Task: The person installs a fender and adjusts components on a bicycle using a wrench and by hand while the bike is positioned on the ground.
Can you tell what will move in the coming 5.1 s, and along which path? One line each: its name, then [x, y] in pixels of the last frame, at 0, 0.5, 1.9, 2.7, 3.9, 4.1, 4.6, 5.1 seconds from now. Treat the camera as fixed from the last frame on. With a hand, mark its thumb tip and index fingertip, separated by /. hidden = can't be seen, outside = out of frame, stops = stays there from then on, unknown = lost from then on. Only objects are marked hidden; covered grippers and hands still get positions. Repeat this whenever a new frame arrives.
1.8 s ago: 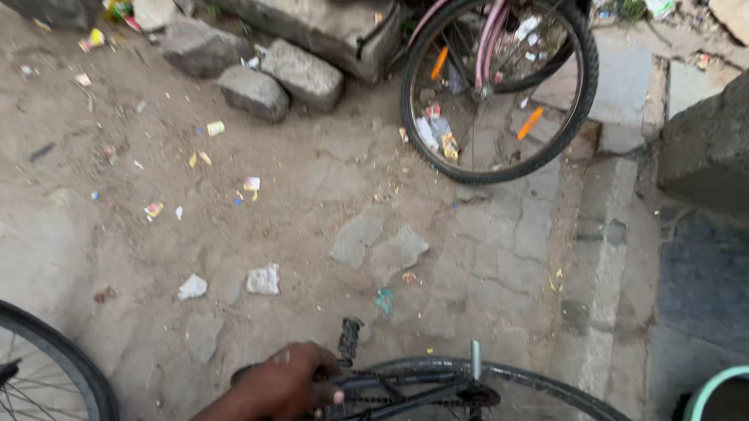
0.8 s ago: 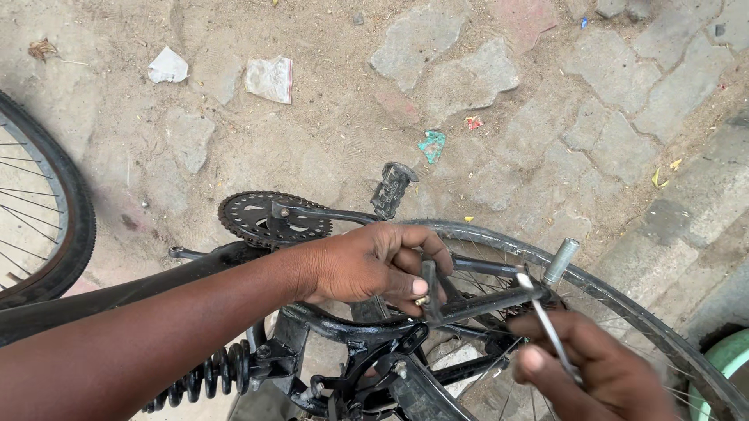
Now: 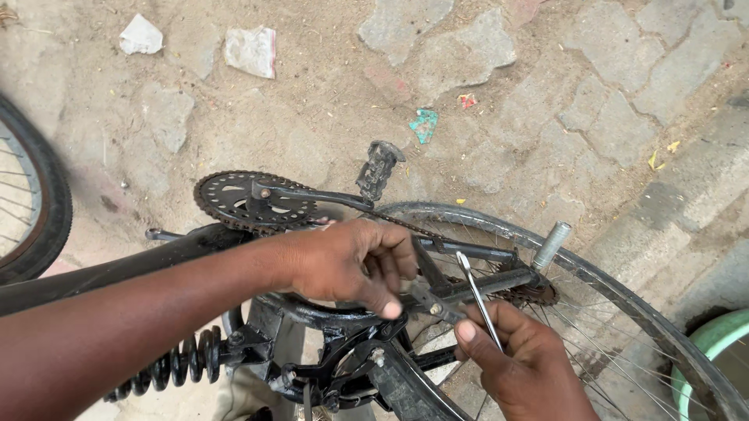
silver wrench: [480, 302] [466, 336] [455, 324] [447, 298] [438, 305] [441, 302] [443, 306] [452, 290]
black brake pad: [435, 305] [431, 349] [433, 353] [428, 360] [436, 365] [435, 363] [430, 358] [424, 350]
left hand: [397, 316]/[405, 287] [394, 349]/[394, 330] [422, 347]/[397, 306] [413, 354]/[392, 339] [422, 363]/[403, 346] [413, 356]/[399, 338] [411, 353]/[387, 345] [408, 351]/[384, 342]
right hand: [460, 325]/[457, 329] [446, 353]/[451, 360] [440, 357]/[450, 382] [424, 345]/[435, 348] [430, 347]/[432, 341] [432, 346]/[433, 341] [428, 349]/[431, 344] [440, 319]/[443, 328]

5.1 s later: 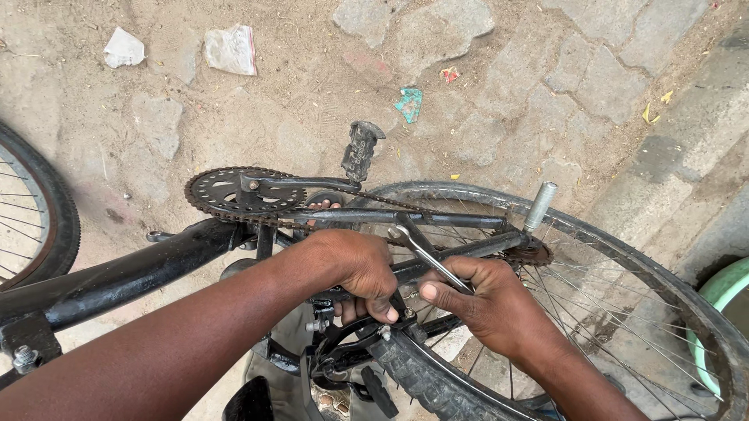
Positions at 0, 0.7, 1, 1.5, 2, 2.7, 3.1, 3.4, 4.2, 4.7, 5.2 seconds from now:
silver wrench: [431, 261] [422, 265] [424, 267] [425, 260] [424, 263] [431, 271] [435, 269] [425, 263] [419, 262] stops
black brake pad: [407, 320] [406, 322] [407, 320] [407, 323] [406, 322] [405, 317] [406, 317] [400, 306] [411, 327] [412, 325] [416, 320]
left hand: [392, 322]/[368, 316] [392, 321]/[366, 315] [391, 321]/[366, 316] [389, 322]/[369, 315] [390, 322]/[368, 315] [390, 322]/[368, 314] [391, 322]/[369, 314] [389, 322]/[369, 313] [388, 317]/[384, 305] [390, 317]/[385, 308] [391, 316]/[369, 300]
right hand: [419, 288]/[425, 298] [408, 315]/[408, 312] [412, 315]/[405, 305] [402, 319]/[418, 309] [404, 319]/[417, 312] [414, 334]/[424, 311] [412, 330]/[428, 314] [407, 319]/[414, 308] [405, 310]/[405, 308] [410, 307]/[403, 308] [412, 303]/[408, 305]

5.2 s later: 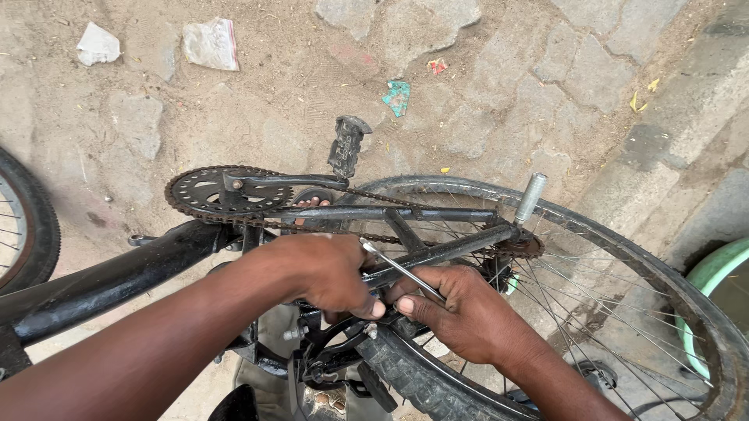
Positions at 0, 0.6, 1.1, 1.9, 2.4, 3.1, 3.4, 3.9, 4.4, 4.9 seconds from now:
left hand: [376, 321]/[355, 304] [372, 315]/[346, 302] [381, 308]/[345, 299] [382, 314]/[351, 302] [370, 311]/[351, 306] [371, 320]/[358, 306] [367, 323]/[356, 317] [376, 321]/[365, 318] [377, 321]/[372, 317] [376, 323]/[373, 319]
right hand: [397, 307]/[394, 309] [397, 311]/[392, 307] [394, 310]/[403, 297] [386, 312]/[389, 303] [384, 340]/[391, 303] [396, 313]/[398, 302] [384, 314]/[400, 311] stops

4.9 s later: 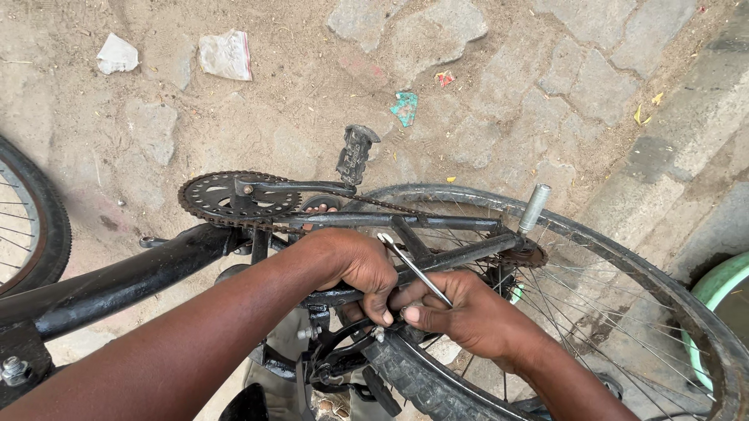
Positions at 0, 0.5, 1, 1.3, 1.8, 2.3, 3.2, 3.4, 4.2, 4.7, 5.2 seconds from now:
silver wrench: [415, 270] [405, 263] [417, 278] [433, 308] [432, 283] [434, 286] [434, 284] [435, 287] [430, 306] [421, 290] [420, 302]
black brake pad: [411, 331] [409, 332] [403, 331] [394, 319] [398, 313] [395, 302] stops
left hand: [386, 323]/[383, 319] [383, 324]/[379, 319] [375, 325]/[370, 318] [369, 317]/[361, 312] [369, 315]/[388, 279] [392, 333]/[363, 250] [396, 337]/[371, 257] [398, 330]/[370, 253] [389, 338]/[365, 248] [393, 336]/[369, 249] [392, 341]/[374, 242]
right hand: [399, 318]/[394, 310] [394, 316]/[401, 317] [406, 306]/[412, 304] [445, 316]/[440, 311] [438, 292]/[430, 272] [461, 305]/[451, 276] [457, 291]/[446, 280] [450, 294]/[440, 282] [461, 329]/[449, 294] [434, 290]/[421, 282] [422, 312]/[414, 295]

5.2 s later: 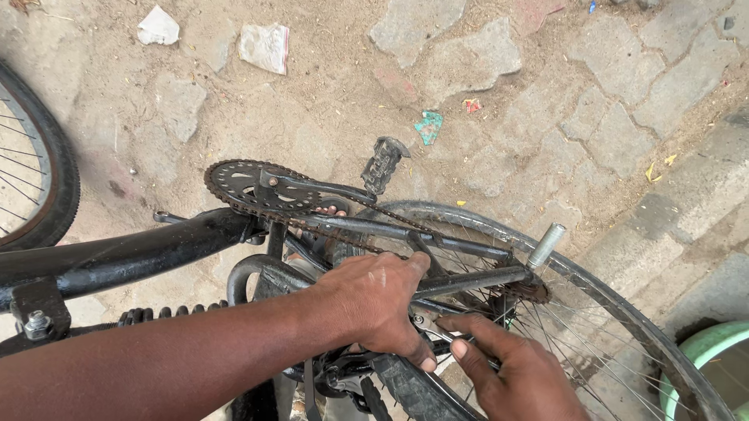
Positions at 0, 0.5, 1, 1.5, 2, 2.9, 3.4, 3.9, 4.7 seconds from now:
black bicycle: [275, 242] [275, 242] [275, 242] [275, 242] [275, 242] [275, 242] [264, 253] [262, 262] [297, 252]
silver wrench: [449, 338] [445, 354] [450, 317] [444, 327] [445, 329] [489, 325] [473, 310] [475, 317] [501, 314]
left hand: [427, 376]/[412, 270] [421, 377]/[403, 280] [425, 366]/[405, 277] [426, 373]/[413, 270] [424, 372]/[415, 269] [400, 310]/[378, 267] [202, 277]/[203, 215] [203, 271]/[198, 223] [435, 355]/[383, 305]
right hand: [452, 348]/[442, 330] [451, 372]/[448, 337] [458, 322]/[440, 313] [448, 327]/[444, 321] [452, 337]/[462, 330] [506, 324]/[506, 326] [486, 324]/[490, 325] [488, 323]/[492, 324] [497, 323]/[511, 327]

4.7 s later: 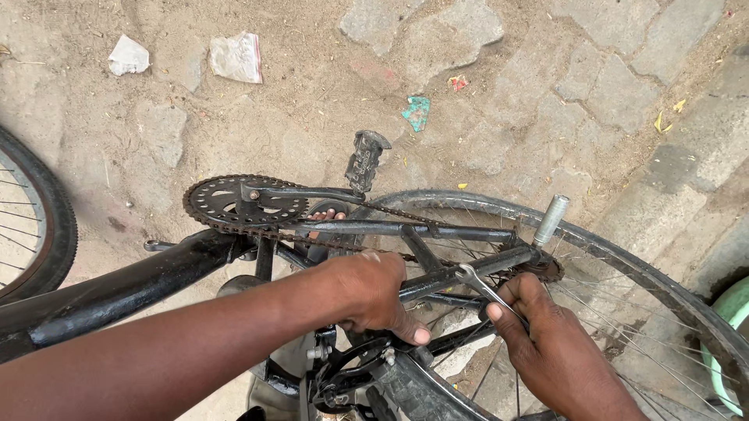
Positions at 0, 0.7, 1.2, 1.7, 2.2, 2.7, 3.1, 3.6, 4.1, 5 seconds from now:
black bicycle: [264, 260] [283, 307] [266, 297] [269, 282] outside outside outside outside outside outside
silver wrench: [491, 295] [497, 294] [700, 364] hidden hidden hidden hidden hidden outside outside
left hand: [426, 348]/[370, 301] [411, 335]/[377, 291] [305, 392]/[289, 330] [230, 378]/[177, 377] outside outside outside outside [332, 398]/[320, 360] outside/[330, 414]
right hand: [488, 305]/[504, 307] [494, 305]/[508, 306] [651, 378]/[664, 367] [604, 370]/[613, 369] outside outside [452, 409]/[447, 402] outside outside outside

